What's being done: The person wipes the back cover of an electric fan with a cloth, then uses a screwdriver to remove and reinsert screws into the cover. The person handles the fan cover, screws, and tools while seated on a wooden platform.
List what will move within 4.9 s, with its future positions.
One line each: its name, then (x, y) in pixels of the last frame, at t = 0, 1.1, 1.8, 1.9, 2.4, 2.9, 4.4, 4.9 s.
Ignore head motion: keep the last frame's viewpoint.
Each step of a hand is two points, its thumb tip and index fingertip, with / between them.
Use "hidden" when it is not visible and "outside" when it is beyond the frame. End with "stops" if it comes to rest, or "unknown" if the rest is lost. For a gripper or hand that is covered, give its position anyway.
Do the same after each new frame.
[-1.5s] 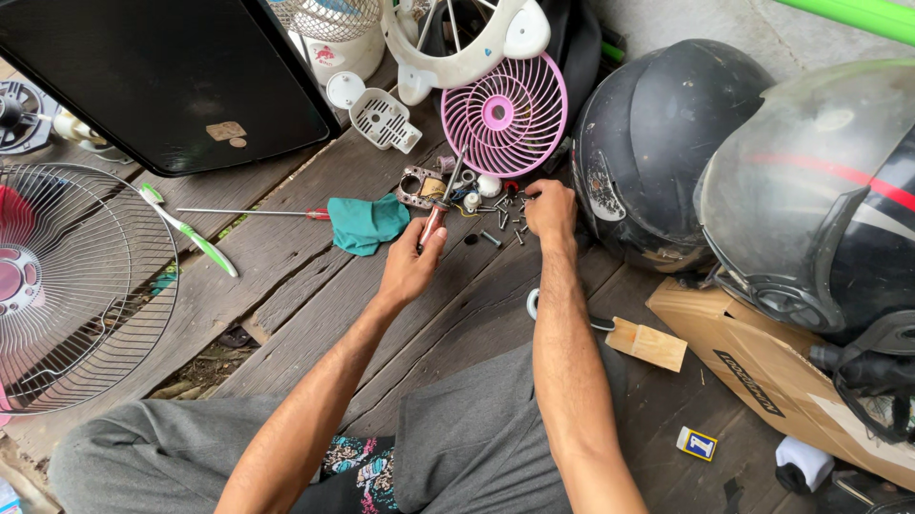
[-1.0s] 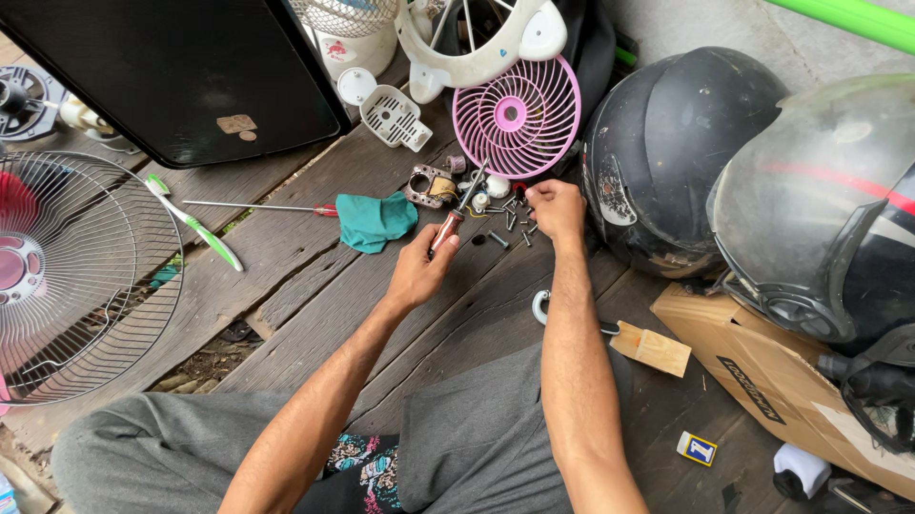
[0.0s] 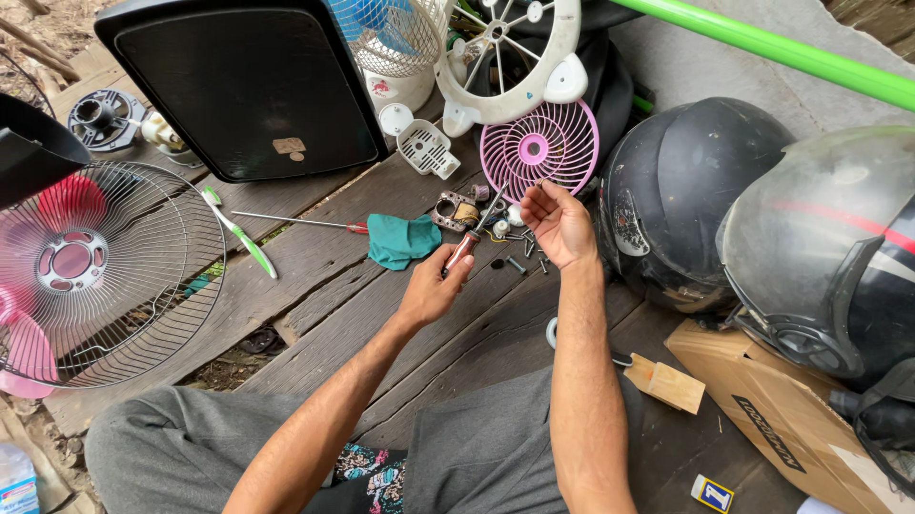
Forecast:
red-handled screwdriver with metal cap: (473, 236) (491, 245) (492, 242) (492, 241) (484, 241) (422, 241) (243, 253) (242, 246)
small metal screw: hidden hidden (551, 233) (548, 231) (544, 218) (490, 194) (275, 190) (275, 188)
left hand: (470, 259)/(467, 258) (489, 263)/(483, 260) (491, 259)/(485, 255) (489, 260)/(484, 255) (482, 260)/(478, 255) (417, 265)/(416, 258) (242, 268)/(254, 269) (241, 259)/(257, 264)
right hand: (548, 183)/(539, 185) (561, 230)/(556, 228) (553, 233)/(554, 222) (550, 235)/(552, 225) (547, 216)/(545, 215) (499, 193)/(493, 191) (273, 182)/(276, 186) (278, 179)/(276, 185)

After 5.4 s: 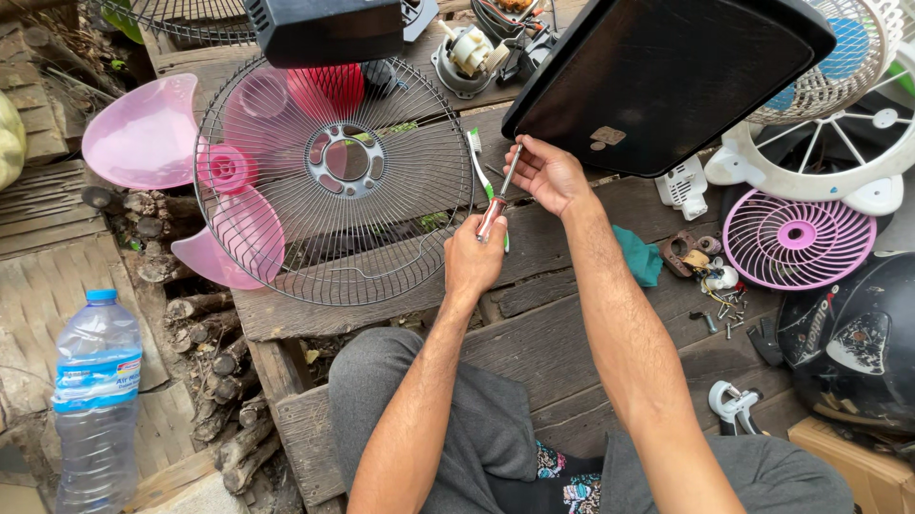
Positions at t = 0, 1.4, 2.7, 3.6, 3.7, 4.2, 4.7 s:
red-handled screwdriver with metal cap: (497, 201) (510, 182) (517, 183) (520, 188) (519, 188) (514, 183) (520, 189)
small metal screw: (519, 143) (527, 127) stops
left hand: (502, 219)/(495, 224) (510, 203)/(505, 215) (532, 211)/(510, 199) (505, 210)/(524, 211) (504, 210)/(523, 212) (532, 210)/(507, 204) (499, 207)/(521, 214)

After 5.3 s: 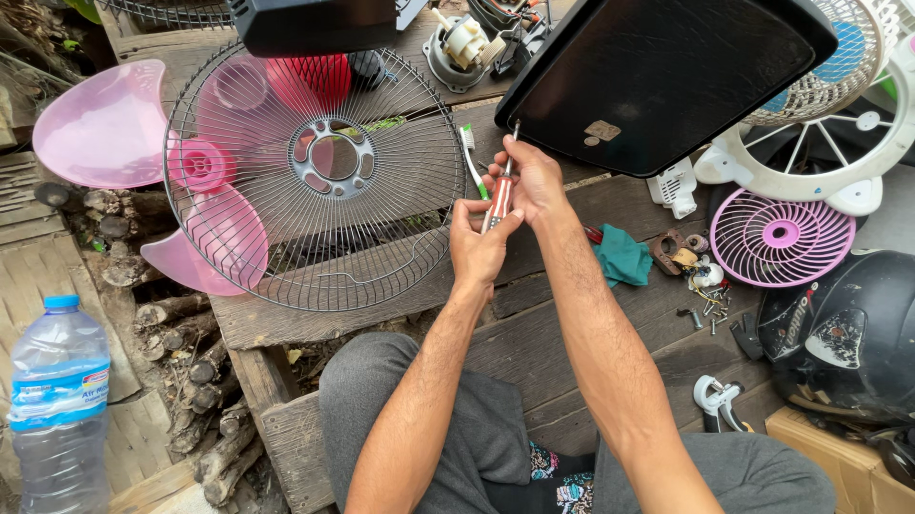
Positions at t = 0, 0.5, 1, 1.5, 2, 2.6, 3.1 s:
left hand: (518, 211)/(493, 209) (497, 202)/(509, 217) (518, 211)/(496, 209) (497, 205)/(508, 211) (524, 214)/(493, 200) (502, 199)/(509, 200) (504, 195)/(502, 196)
right hand: (510, 138)/(505, 147) (519, 139)/(508, 147) (514, 135)/(505, 146) (520, 139)/(510, 148) (518, 132)/(508, 145) (525, 133)/(513, 145) (552, 83)/(548, 61)

